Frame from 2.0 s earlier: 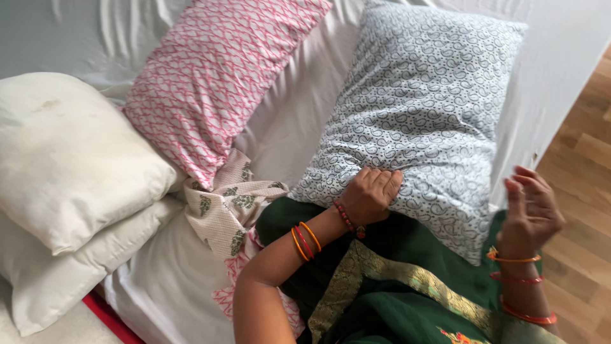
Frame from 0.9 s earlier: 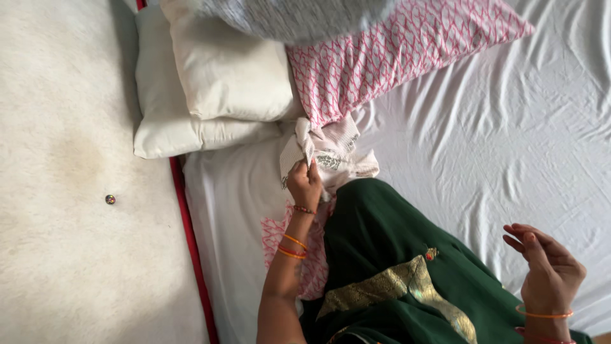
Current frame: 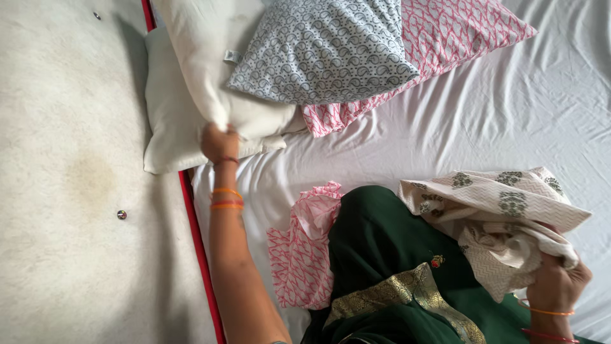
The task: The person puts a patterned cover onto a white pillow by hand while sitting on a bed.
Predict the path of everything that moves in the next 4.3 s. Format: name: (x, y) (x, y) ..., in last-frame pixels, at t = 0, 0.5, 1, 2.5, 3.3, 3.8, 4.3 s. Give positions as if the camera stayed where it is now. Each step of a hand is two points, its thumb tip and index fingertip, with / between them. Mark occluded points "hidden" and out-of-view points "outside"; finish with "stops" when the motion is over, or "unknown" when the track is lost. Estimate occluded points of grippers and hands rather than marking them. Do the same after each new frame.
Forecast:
plain white pillow: (220, 62) (247, 160) (342, 168) stops
cream pillow cover with green motifs: (496, 220) (497, 209) (567, 254) (610, 258) outside (579, 265) outside
left hand: (230, 123)/(219, 128) (358, 208)/(358, 200) (468, 273)/(463, 262) (495, 291)/(503, 242) outside (522, 300)/(533, 277) (532, 241)/(552, 227)
right hand: (541, 242)/(544, 232) (543, 231)/(542, 214) outside (584, 299)/outside outside (585, 207)/(585, 211) unknown

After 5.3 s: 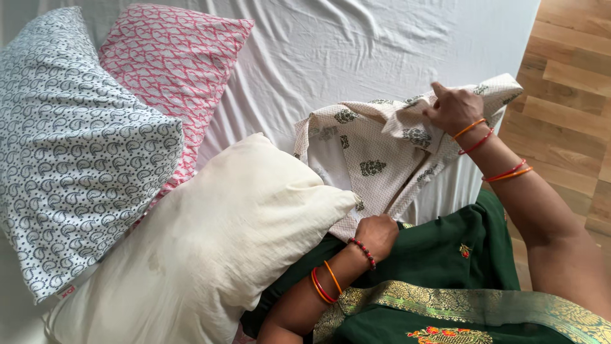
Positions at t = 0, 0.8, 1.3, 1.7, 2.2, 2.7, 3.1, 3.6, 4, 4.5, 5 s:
plain white pillow: (205, 248) (205, 248) (205, 248) (205, 248) (205, 248) (195, 259) (254, 263) (234, 250) (228, 249) (235, 234) (236, 225)
cream pillow cover with green motifs: (387, 148) (404, 109) (412, 113) (427, 118) (424, 103) (426, 108) (426, 109) (423, 112) (426, 112) (432, 103) (428, 102)
left hand: (386, 234)/(386, 233) (390, 234)/(396, 222) (370, 219)/(368, 204) (391, 241)/(393, 238) (394, 227)/(394, 193) (282, 239)/(283, 214) outside/(377, 322) (313, 172)/(287, 151) (325, 182)/(298, 166) (307, 142)/(303, 140) (296, 124)/(297, 119)
right hand: (427, 114)/(434, 88) (473, 27)/(484, 10) (500, 95)/(534, 96) (484, 94)/(503, 81) (361, 186)/(366, 159) (383, 188)/(381, 186) (396, 163)/(395, 158) (394, 175)/(395, 172) (402, 167)/(396, 166) (407, 169)/(399, 168) (408, 198)/(407, 182)

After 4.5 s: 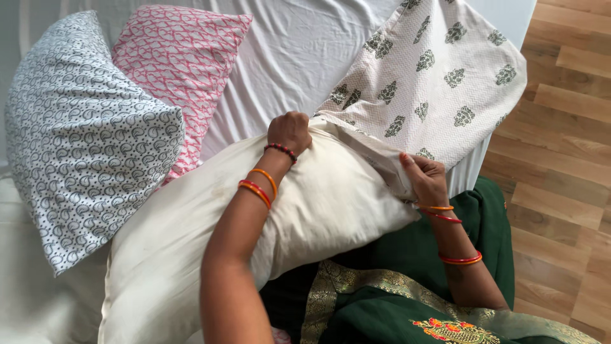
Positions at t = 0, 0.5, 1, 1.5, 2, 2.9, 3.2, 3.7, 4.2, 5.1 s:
plain white pillow: (239, 225) (240, 217) (237, 212) (239, 209) (240, 212) (234, 219) (243, 223) (258, 213) (250, 216) (240, 207)
cream pillow cover with green motifs: (430, 91) (425, 90) (424, 97) (427, 94) (426, 90) (423, 95) (422, 92) (429, 83) (419, 91) (414, 92)
left hand: (306, 133)/(303, 132) (295, 116)/(296, 111) (375, 224)/(384, 205) (381, 201)/(385, 184) (384, 221)/(382, 212) (303, 138)/(280, 132) (313, 142)/(296, 138) (343, 160)/(333, 161) (319, 130)/(317, 135) (367, 222)/(372, 188)
right hand: (405, 158)/(398, 158) (406, 187)/(406, 171) (433, 181)/(436, 167) (426, 177)/(419, 167) (408, 173)/(408, 162) (374, 205)/(372, 186) (372, 158)/(376, 150) (348, 97)/(349, 97) (338, 138)/(336, 125) (405, 176)/(405, 169)

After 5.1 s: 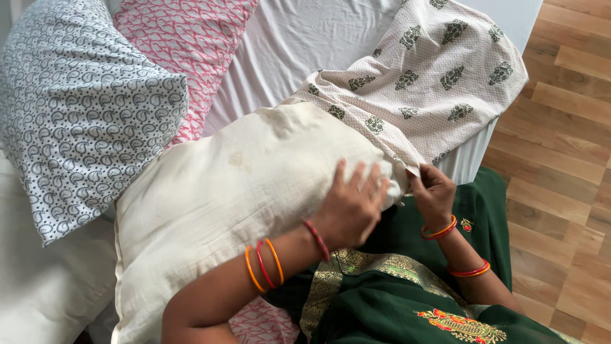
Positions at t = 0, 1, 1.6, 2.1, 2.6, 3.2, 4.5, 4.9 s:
plain white pillow: (243, 196) (239, 185) (256, 193) (308, 241) (307, 248) (319, 246) (319, 237) (320, 239)
cream pillow cover with green motifs: (425, 86) (414, 87) (409, 91) (410, 101) (418, 97) (409, 106) (403, 108) (401, 112)
left hand: (373, 214)/(380, 180) (360, 199)/(358, 190) (281, 128)/(259, 133) (318, 181)/(305, 196) (346, 203)/(324, 208) (351, 196)/(332, 200) (290, 152)/(279, 151) (283, 159)/(273, 160)
right hand: (411, 171)/(411, 164) (374, 169)/(374, 158) (381, 198)/(382, 188) (433, 182)/(425, 173) (352, 135)/(368, 105) (312, 160)/(305, 154) (381, 175)/(390, 163) (440, 200)/(445, 185)

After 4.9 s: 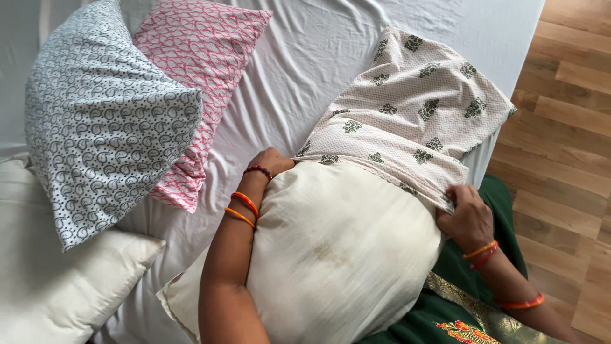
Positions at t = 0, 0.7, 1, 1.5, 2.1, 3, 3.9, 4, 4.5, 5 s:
plain white pillow: (325, 244) (333, 165) (298, 200) (307, 202) (315, 207) (335, 226) (348, 221) (346, 220) (316, 198) (306, 191)
cream pillow cover with green motifs: (406, 119) (364, 26) (369, 74) (386, 90) (383, 97) (410, 92) (431, 84) (427, 87) (381, 94) (389, 96)
left hand: (289, 164)/(278, 165) (271, 60)/(254, 53) (389, 177)/(373, 130) (392, 199)/(394, 166) (297, 128)/(273, 139) (370, 172)/(347, 148) (395, 187)/(381, 153) (390, 185)/(381, 158) (293, 125)/(292, 124) (393, 208)/(382, 153)
right hand: (444, 206)/(449, 191) (450, 89)/(440, 88) (406, 152)/(403, 154) (400, 175)/(400, 183) (405, 203)/(413, 202) (358, 139)/(350, 91) (364, 132)/(362, 131) (354, 146)/(353, 143) (403, 151)/(428, 117) (410, 176)/(403, 185)

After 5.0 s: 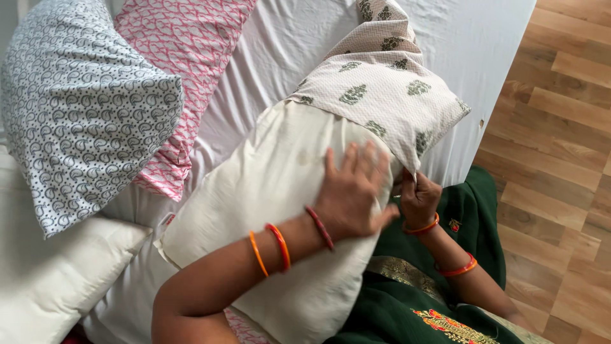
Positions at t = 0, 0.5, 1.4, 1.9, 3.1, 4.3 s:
plain white pillow: (301, 186) (289, 171) (317, 188) (345, 214) (321, 184) (309, 145)
cream pillow cover with green motifs: (387, 91) (380, 85) (386, 91) (441, 72) (371, 93) (379, 85)
left hand: (388, 205)/(378, 149) (366, 145)/(370, 117) (297, 138)/(275, 135) (375, 197)/(379, 174) (279, 120)/(273, 111) (393, 143)/(394, 121)
right hand: (406, 172)/(399, 182) (365, 170)/(370, 189) (410, 194)/(412, 189) (373, 129)/(395, 108) (396, 183)/(404, 169) (384, 174)/(384, 190)

